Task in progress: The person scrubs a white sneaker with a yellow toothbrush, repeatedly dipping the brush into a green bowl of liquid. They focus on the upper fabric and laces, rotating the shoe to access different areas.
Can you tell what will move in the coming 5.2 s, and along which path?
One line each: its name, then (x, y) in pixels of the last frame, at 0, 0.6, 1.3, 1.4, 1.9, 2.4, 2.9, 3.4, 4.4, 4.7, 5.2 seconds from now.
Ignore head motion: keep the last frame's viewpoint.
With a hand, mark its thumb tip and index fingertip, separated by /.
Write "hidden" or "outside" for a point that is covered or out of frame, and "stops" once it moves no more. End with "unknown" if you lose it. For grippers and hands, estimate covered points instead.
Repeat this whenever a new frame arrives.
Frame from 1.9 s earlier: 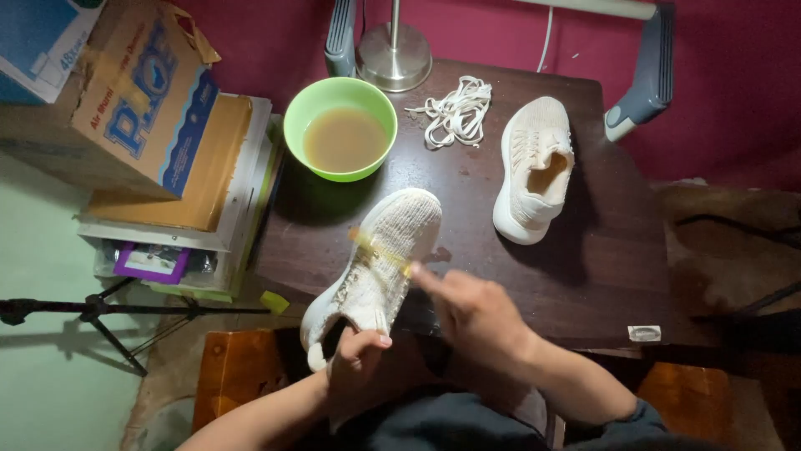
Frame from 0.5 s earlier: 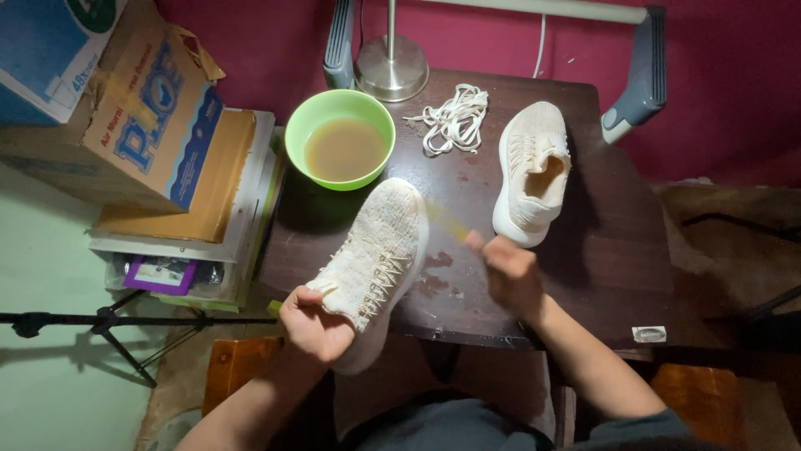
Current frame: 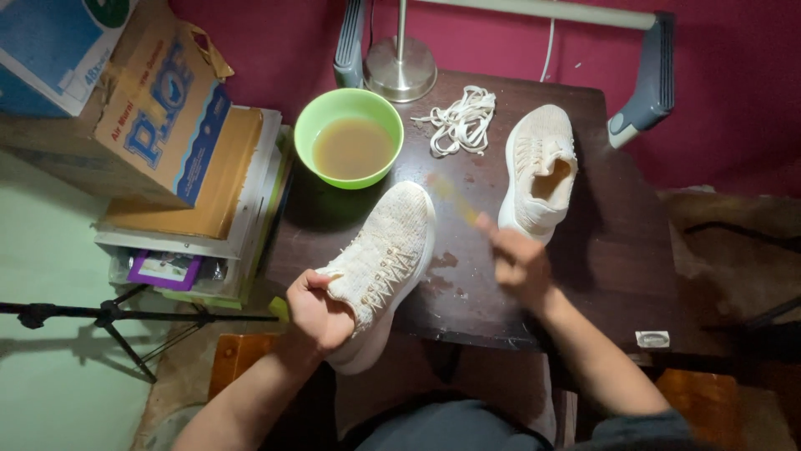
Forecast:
white knit sneaker: (382, 269) (376, 268) (379, 272) (377, 271) (370, 268) (374, 271) (369, 278) (366, 257) (389, 286) (387, 286) (381, 284)
yellow toothbrush: (463, 210) (394, 302) (425, 270) (412, 292) (429, 262) (435, 222) (418, 249) (392, 317) (419, 297) (428, 272) (384, 338)
left hand: (334, 274)/(350, 252) (324, 272)/(368, 240) (334, 266)/(360, 245) (334, 262)/(357, 243) (330, 252)/(356, 238) (340, 250)/(363, 238) (366, 246)/(373, 252) (308, 225)/(351, 218) (353, 242)/(388, 265) (376, 272)/(373, 294) (353, 257)/(325, 288)
right hand: (499, 241)/(482, 222) (448, 324)/(419, 309) (466, 285)/(443, 271) (465, 302)/(436, 296) (481, 279)/(454, 268) (482, 247)/(453, 225) (466, 267)/(442, 254) (437, 338)/(412, 325) (464, 322)/(440, 305) (470, 308)/(450, 286) (429, 364)/(404, 347)

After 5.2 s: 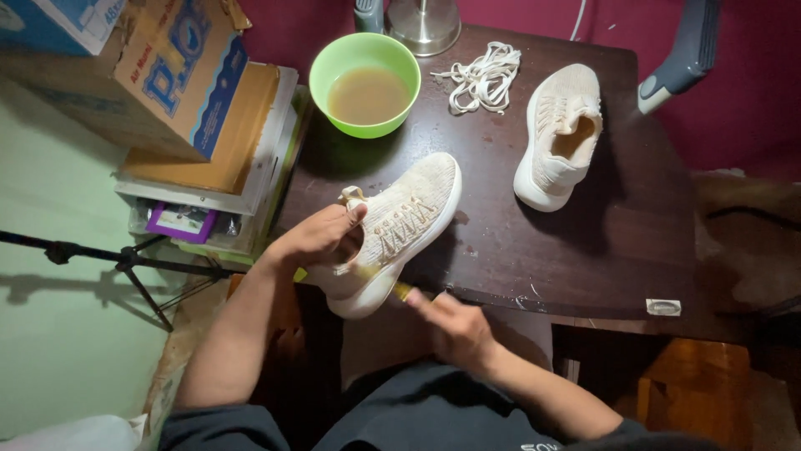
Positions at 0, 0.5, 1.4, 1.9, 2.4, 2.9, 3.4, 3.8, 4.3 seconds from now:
white knit sneaker: (393, 233) (394, 229) (398, 230) (408, 230) (447, 222) (450, 239) (440, 237) (441, 236) (447, 235)
yellow toothbrush: (393, 287) (401, 284) (424, 265) (408, 287) (445, 290) (450, 299) (460, 280) (444, 299) (432, 313)
left hand: (366, 204)/(338, 233) (354, 192)/(371, 231) (366, 193)/(363, 235) (378, 207)/(369, 241) (412, 220)/(393, 236) (404, 218)/(393, 257) (414, 217)/(401, 251) stops
right hand: (437, 315)/(412, 296) (440, 319)/(421, 294) (464, 306)/(444, 279) (465, 305)/(438, 284) (510, 323)/(479, 303) (513, 329)/(481, 311) (500, 315)/(472, 293) (489, 326)/(466, 307) (490, 345)/(454, 320)

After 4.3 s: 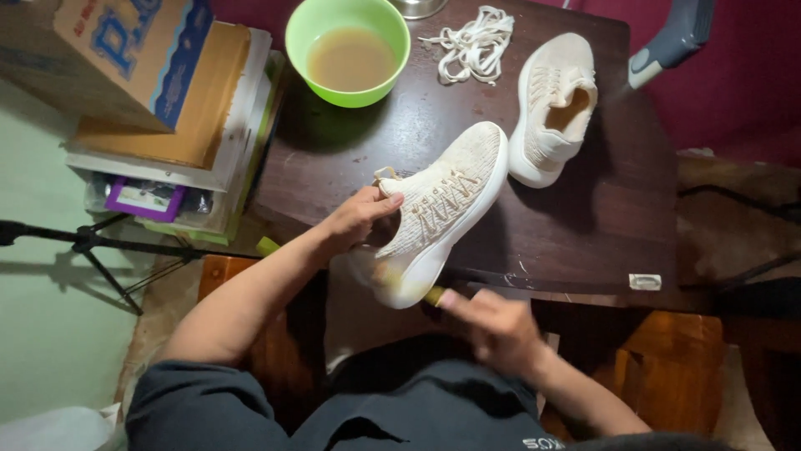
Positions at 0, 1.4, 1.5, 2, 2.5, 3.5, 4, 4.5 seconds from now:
white knit sneaker: (438, 210) (376, 180) (378, 183) (382, 196) (390, 209) (386, 216) (384, 211) (413, 276)
yellow toothbrush: (423, 291) (511, 134) (456, 162) (420, 202) (427, 230) (387, 42) (365, 47) (394, 49)
left hand: (404, 197)/(393, 224) (378, 252)/(370, 260) (383, 255)/(375, 262) (396, 263)/(388, 273) (442, 326)/(408, 288) (436, 271)/(410, 284) (402, 225)/(417, 245) (413, 239)/(373, 262)
right hand: (481, 322)/(446, 298) (522, 195)/(522, 163) (480, 216)/(474, 187) (460, 253)/(438, 225) (471, 292)/(442, 244) (411, 53)/(397, 42) (383, 60)/(396, 55) (419, 67)/(402, 49)

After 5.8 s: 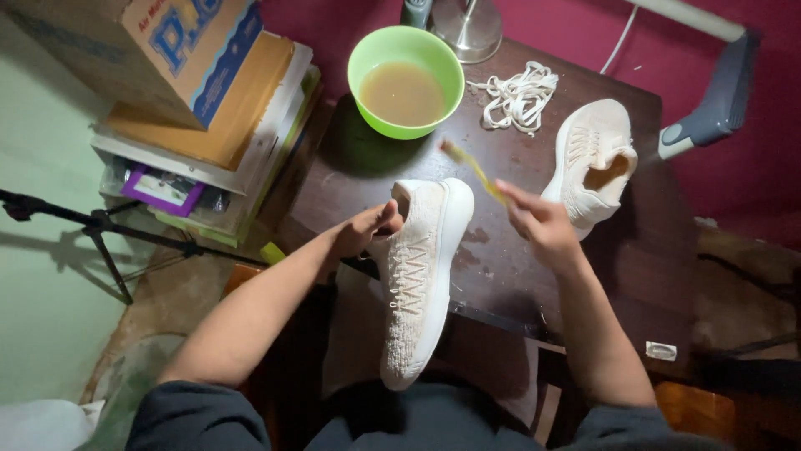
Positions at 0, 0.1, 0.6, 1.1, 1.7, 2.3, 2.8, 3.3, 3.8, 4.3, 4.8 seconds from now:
white knit sneaker: (422, 276) (421, 275) (419, 283) (417, 288) (417, 294) (418, 291) (419, 297) (421, 300) (413, 298) stops
yellow toothbrush: (478, 174) (475, 229) (446, 286) (448, 263) (473, 249) (463, 264) (462, 245) (484, 238) (459, 279) (458, 306) (446, 320)
left hand: (392, 202)/(385, 245) (399, 202)/(398, 247) (397, 236)/(401, 250) (402, 247)/(397, 259) (391, 256)/(386, 260) (393, 252)/(390, 258) (396, 260)/(389, 264) (400, 268)/(396, 271) (394, 257)/(394, 261) (398, 257)/(393, 259) (415, 247)/(396, 254)
right hand: (516, 210)/(501, 187) (525, 263)/(498, 254) (501, 294)/(470, 291) (499, 280)/(471, 267) (507, 282)/(483, 267) (508, 303)/(486, 282) (502, 297)/(483, 267) (522, 282)/(499, 264) (506, 301)/(483, 289) (515, 332)/(490, 315) (502, 344)/(477, 328)

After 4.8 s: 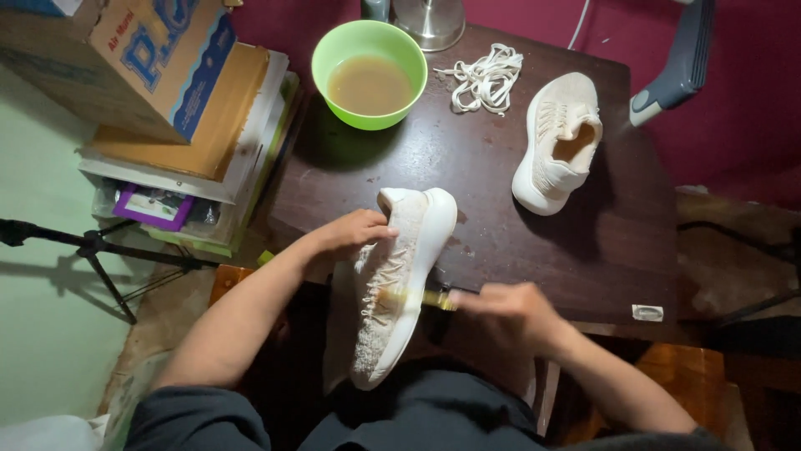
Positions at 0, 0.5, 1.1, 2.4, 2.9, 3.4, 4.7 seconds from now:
white knit sneaker: (397, 282) (413, 293) (401, 281) (414, 290) (411, 266) (402, 263) (406, 280)
yellow toothbrush: (425, 298) (516, 234) (464, 288) (470, 314) (465, 312) (463, 255) (518, 210)
left hand: (394, 233)/(378, 241) (371, 294)/(379, 277) (363, 283)/(364, 274) (381, 314)/(356, 306) (380, 279)/(356, 283) (379, 268)/(359, 276) (380, 259)/(363, 275)
right hand: (481, 315)/(456, 302) (546, 279)/(537, 253) (526, 316)/(506, 323) (514, 316)/(503, 313) (527, 333)/(505, 316) (531, 286)/(504, 270) (550, 260)/(543, 230)

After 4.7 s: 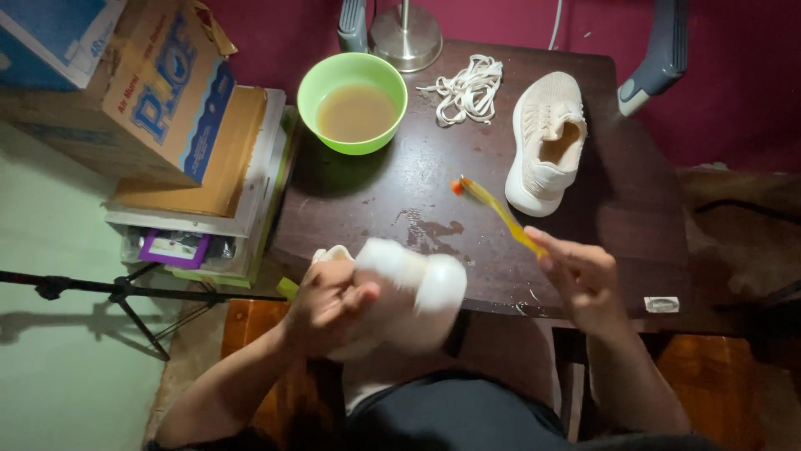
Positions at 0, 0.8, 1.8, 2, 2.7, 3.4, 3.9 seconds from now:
white knit sneaker: (398, 298) (339, 281) (388, 269) (395, 251) (429, 223) stops
yellow toothbrush: (504, 217) (444, 287) (450, 248) (433, 274) (468, 227) (434, 261) (436, 260)
left hand: (370, 280)/(358, 297) (303, 301)/(308, 284) (327, 298)/(353, 280) (353, 273)/(352, 259) (359, 248)/(359, 239) stops
right hand: (543, 262)/(530, 233) (483, 319)/(473, 301) (481, 293)/(469, 270) (470, 304)/(455, 287) (494, 272)/(488, 246) (469, 293)/(456, 269) (473, 298)/(457, 273)

